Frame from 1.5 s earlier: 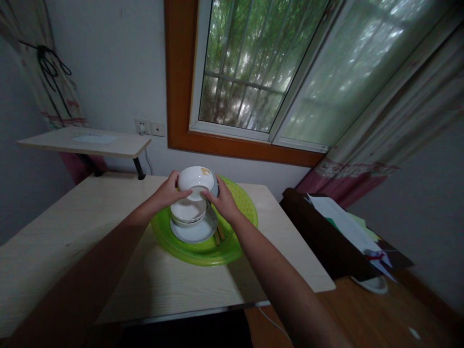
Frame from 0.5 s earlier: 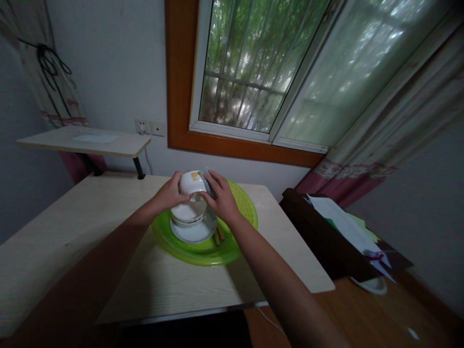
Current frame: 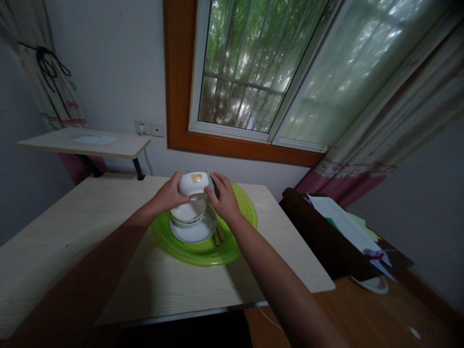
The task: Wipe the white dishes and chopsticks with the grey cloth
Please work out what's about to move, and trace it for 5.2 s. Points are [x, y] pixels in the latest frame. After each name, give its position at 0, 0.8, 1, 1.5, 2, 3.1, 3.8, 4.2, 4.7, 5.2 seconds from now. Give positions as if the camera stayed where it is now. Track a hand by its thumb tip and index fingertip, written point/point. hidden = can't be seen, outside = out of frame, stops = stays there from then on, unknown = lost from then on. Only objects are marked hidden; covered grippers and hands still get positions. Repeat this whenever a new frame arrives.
grey cloth: [212, 184] [208, 182] [210, 182] [195, 184] [210, 182] [214, 185] [200, 185] [202, 185] [200, 190] [198, 192]
left hand: [192, 197]/[186, 181] [191, 197]/[186, 182] [190, 198]/[187, 183] [190, 200]/[191, 187] [191, 193]/[184, 179] [192, 190]/[190, 176] [187, 181]/[183, 173] stops
right hand: [208, 188]/[208, 174] [208, 190]/[205, 178] [209, 189]/[206, 177] [198, 198]/[191, 183] [208, 189]/[208, 171] [208, 188]/[208, 175] [198, 199]/[190, 188] [199, 195]/[197, 182] [199, 195]/[196, 181] [195, 205]/[192, 185]

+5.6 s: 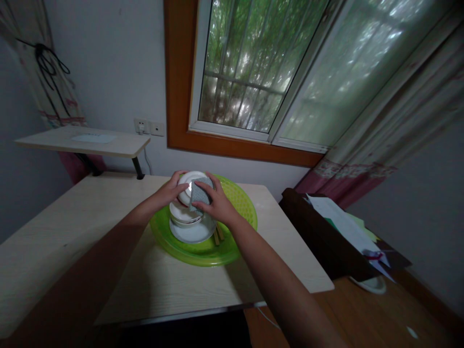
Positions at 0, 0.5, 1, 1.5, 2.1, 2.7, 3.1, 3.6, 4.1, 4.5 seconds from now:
white bowl with floral pattern: [194, 189] [194, 189] [195, 187] [192, 186] [188, 185] stops
left hand: [190, 184]/[188, 173] [190, 196]/[192, 171] [192, 199]/[193, 170] [182, 186]/[184, 171] [178, 183]/[177, 170] [176, 182]/[171, 171] [179, 185]/[174, 173] [177, 183]/[172, 174] [176, 181]/[169, 176] [178, 184]/[172, 180]
right hand: [194, 205]/[196, 183] [196, 202]/[200, 180] [198, 200]/[202, 179] [197, 201]/[201, 179] [201, 198]/[194, 186] [204, 191]/[199, 185] [199, 195]/[195, 180] [198, 200]/[191, 189] [201, 195]/[195, 190] [201, 193]/[197, 181]

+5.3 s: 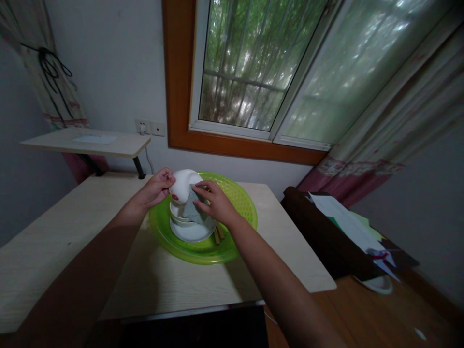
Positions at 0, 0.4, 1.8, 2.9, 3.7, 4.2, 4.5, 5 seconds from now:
grey cloth: [194, 204] [191, 206] [201, 209] [192, 202] [199, 196] [196, 187] [193, 198] [196, 199]
right hand: [196, 202]/[190, 188] [194, 201]/[191, 186] [206, 194]/[203, 198] [193, 201]/[186, 194] [206, 188]/[203, 183] [199, 195]/[195, 184] [199, 198]/[194, 197] [200, 196]/[197, 198]

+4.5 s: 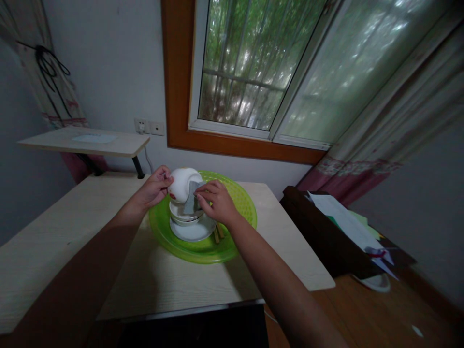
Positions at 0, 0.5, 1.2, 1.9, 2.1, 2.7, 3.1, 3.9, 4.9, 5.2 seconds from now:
grey cloth: [193, 197] [195, 199] [191, 200] [188, 197] [188, 187] [186, 191] [195, 189] [193, 193] [189, 189] [195, 190]
right hand: [198, 197]/[193, 197] [199, 196]/[196, 197] [197, 200]/[191, 199] [197, 202]/[196, 209] [197, 200]/[199, 208] [198, 204]/[200, 213] [200, 196]/[205, 208] [201, 196]/[200, 204] [199, 199]/[195, 206] [203, 191]/[198, 194]

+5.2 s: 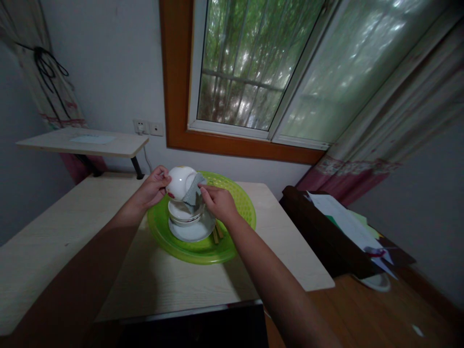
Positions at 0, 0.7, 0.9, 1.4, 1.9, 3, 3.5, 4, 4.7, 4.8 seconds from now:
white bowl with floral pattern: [183, 184] [183, 183] [183, 184] [183, 183] [184, 184] [189, 189] [194, 188] [194, 186] [189, 184] [190, 182]
grey cloth: [194, 190] [194, 191] [190, 198] [194, 188] [198, 185] [210, 190] [211, 185] [208, 181] [199, 179] [206, 182]
left hand: [172, 180]/[165, 176] [173, 180]/[166, 177] [172, 180]/[165, 177] [173, 180]/[166, 177] [175, 182]/[169, 179] [173, 186]/[169, 181] [184, 191]/[186, 173] [190, 198]/[189, 176] [188, 196]/[186, 175] [186, 194]/[183, 174]
right hand: [202, 191]/[197, 194] [201, 193]/[198, 200] [198, 199]/[196, 207] [202, 194]/[201, 202] [201, 194]/[198, 186] [197, 195]/[203, 177] [197, 194]/[205, 174] [198, 193]/[204, 172] [196, 194]/[195, 173] [201, 189]/[202, 170]

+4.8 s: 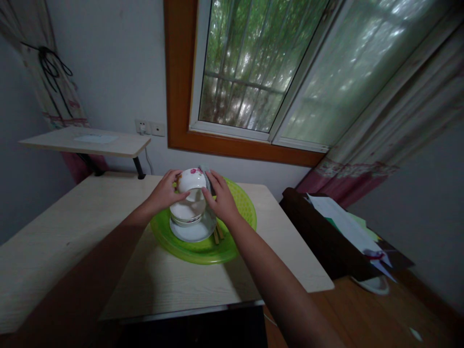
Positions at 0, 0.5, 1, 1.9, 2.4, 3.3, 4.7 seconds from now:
grey cloth: [208, 183] [201, 177] [207, 180] [207, 180] [200, 182] [193, 191] [198, 187]
left hand: [188, 194]/[185, 174] [187, 193]/[181, 173] [188, 188]/[183, 175] [190, 188]/[189, 176] [189, 186]/[184, 174] [186, 184]/[177, 171] [180, 177]/[172, 170]
right hand: [203, 190]/[205, 171] [202, 193]/[198, 176] [207, 189]/[204, 177] [205, 189]/[204, 175] [202, 196]/[195, 188] [201, 193]/[195, 182] [205, 191]/[203, 178]

